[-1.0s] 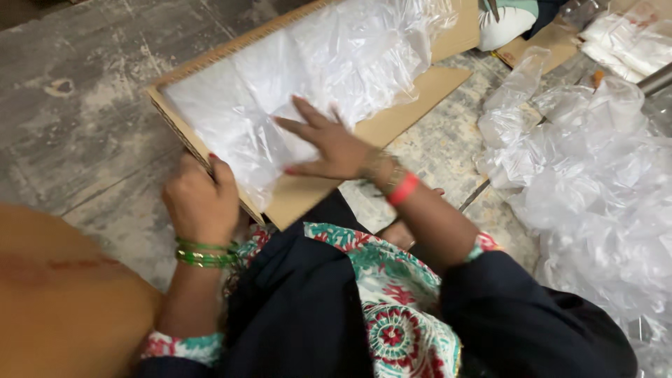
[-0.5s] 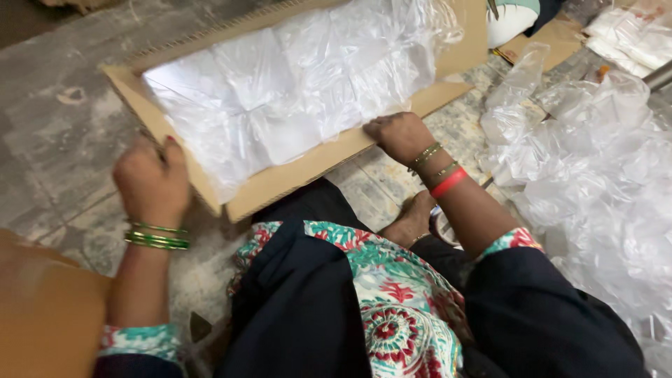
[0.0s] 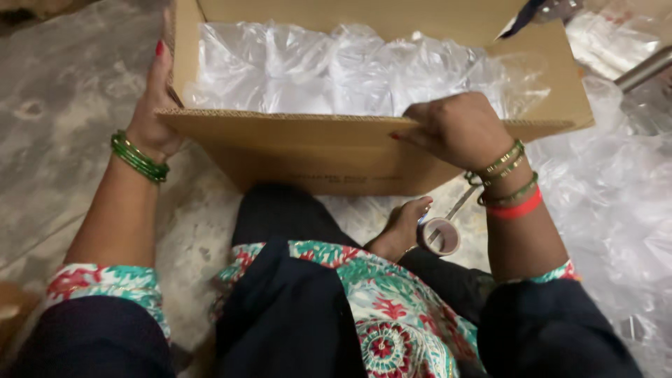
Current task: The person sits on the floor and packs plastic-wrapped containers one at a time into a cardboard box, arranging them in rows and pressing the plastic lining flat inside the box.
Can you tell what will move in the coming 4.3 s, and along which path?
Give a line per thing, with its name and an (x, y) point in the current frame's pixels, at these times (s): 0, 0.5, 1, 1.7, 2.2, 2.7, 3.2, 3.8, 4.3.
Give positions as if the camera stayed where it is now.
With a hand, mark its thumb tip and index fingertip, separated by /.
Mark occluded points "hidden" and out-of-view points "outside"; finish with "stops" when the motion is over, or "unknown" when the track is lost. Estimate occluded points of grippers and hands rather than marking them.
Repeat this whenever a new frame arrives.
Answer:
open cardboard box with plastic lining: (357, 92) (379, 102) (391, 98) (373, 102) (372, 118) (374, 106) (372, 105) (377, 106) (375, 94)
left hand: (177, 66)/(195, 34) (264, 117)/(261, 51) (265, 115)/(287, 68) (249, 123)/(265, 74) (262, 146)/(268, 85) (265, 116)/(273, 65) (265, 137)/(274, 81) (274, 139)/(279, 81) (270, 140)/(273, 82)
right hand: (397, 136)/(417, 125) (413, 147)/(429, 131) (606, 47)/(619, 35) (534, 69)/(556, 72) (550, 72)/(555, 64) unknown

